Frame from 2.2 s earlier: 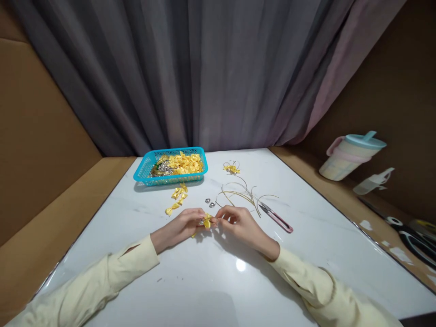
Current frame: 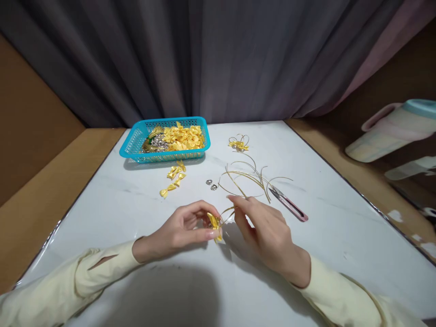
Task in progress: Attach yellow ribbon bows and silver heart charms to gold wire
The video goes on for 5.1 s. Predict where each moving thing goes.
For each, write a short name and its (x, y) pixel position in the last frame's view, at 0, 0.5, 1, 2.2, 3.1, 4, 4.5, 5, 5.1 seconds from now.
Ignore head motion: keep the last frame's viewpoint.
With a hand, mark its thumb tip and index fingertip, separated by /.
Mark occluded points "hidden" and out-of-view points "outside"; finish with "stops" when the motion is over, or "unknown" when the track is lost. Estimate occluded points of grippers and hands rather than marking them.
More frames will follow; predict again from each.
yellow bow with gold wire loop and silver charm: (216, 226) (212, 230) (207, 219) (223, 218) (223, 226) (219, 226) (217, 222) stops
left hand: (217, 232)/(219, 221) (209, 230)/(220, 226) (203, 220)/(207, 217) (220, 218)/(224, 211) (221, 234)/(225, 216) (212, 216)/(219, 217) (207, 214)/(213, 220) (209, 213)/(200, 232) (210, 212)/(198, 238)
right hand: (240, 212)/(227, 202) (229, 206)/(226, 203) (224, 221)/(219, 217) (226, 209)/(223, 212) (223, 233)/(227, 219) (223, 221)/(221, 224) (226, 223)/(223, 218) (225, 223)/(223, 214) (225, 221)/(223, 213)

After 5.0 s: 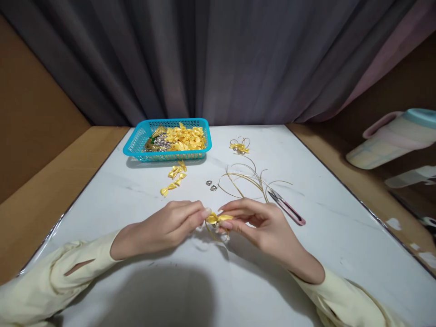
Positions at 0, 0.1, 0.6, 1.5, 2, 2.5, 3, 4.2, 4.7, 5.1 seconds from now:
yellow bow with gold wire loop and silver charm: (215, 220) (215, 218) (213, 225) (219, 224) (218, 221) (217, 221) (215, 226) (215, 229) (213, 233) (210, 227)
left hand: (207, 212)/(197, 230) (208, 211)/(196, 236) (210, 215)/(197, 242) (206, 229)/(213, 224) (204, 223)/(209, 222) (202, 224)/(210, 227) (207, 230)/(212, 230) (215, 222)/(216, 215) (218, 231)/(216, 217) (214, 217)/(215, 208)
right hand: (222, 222)/(220, 213) (222, 221)/(220, 212) (242, 253)/(221, 239) (238, 235)/(236, 206) (231, 232)/(242, 183) (235, 232)/(232, 222) (220, 231)/(220, 226) (227, 227)/(220, 217) (226, 220)/(222, 209) (226, 214)/(223, 205)

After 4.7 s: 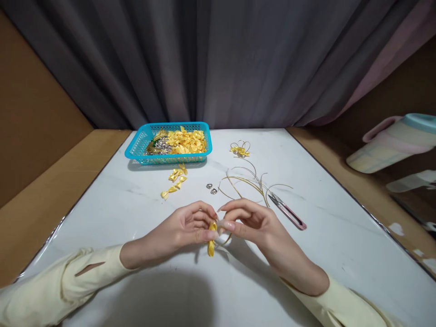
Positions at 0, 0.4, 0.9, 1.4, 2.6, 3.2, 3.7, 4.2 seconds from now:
yellow bow with gold wire loop and silver charm: (213, 237) (210, 231) (208, 234) (205, 247) (207, 244) (215, 225) (202, 221) (156, 222)
left hand: (218, 235)/(216, 221) (214, 221)/(216, 212) (212, 224)/(218, 209) (213, 238)/(226, 218) (218, 236)/(215, 261) (212, 218)/(215, 216) (200, 215)/(201, 212) (157, 215)/(157, 212)
right hand: (226, 224)/(222, 213) (226, 218)/(223, 209) (230, 234)/(213, 228) (212, 244)/(213, 242) (212, 252)/(212, 241) (218, 220)/(214, 223) (253, 218)/(249, 211) (294, 225)/(290, 228)

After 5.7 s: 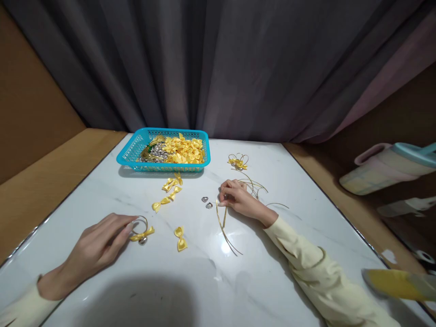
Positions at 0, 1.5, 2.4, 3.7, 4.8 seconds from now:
gold wire strands: (223, 223) (235, 197) (245, 194) (242, 190) (280, 226)
left hand: (127, 229)/(137, 222) (240, 200)/(241, 195) (251, 213)/(240, 192) (243, 218)/(237, 193) (300, 251)/(283, 246)
right hand: (220, 203)/(223, 204) (230, 184)/(236, 188) (252, 204)/(246, 205) (260, 197)/(251, 203) (278, 239)/(272, 245)

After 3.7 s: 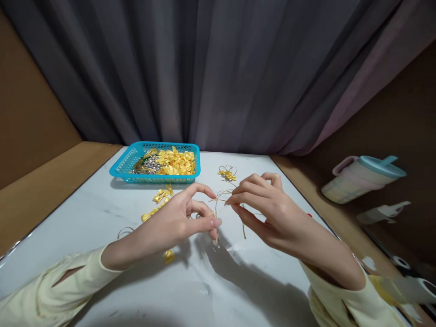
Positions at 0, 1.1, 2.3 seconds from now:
gold wire strands: (221, 198) (277, 241) (264, 227)
left hand: (220, 223)/(217, 201) (271, 254)/(259, 251) (259, 247)/(286, 263)
right hand: (235, 205)/(229, 210) (261, 247)/(256, 253) (264, 250)/(261, 259)

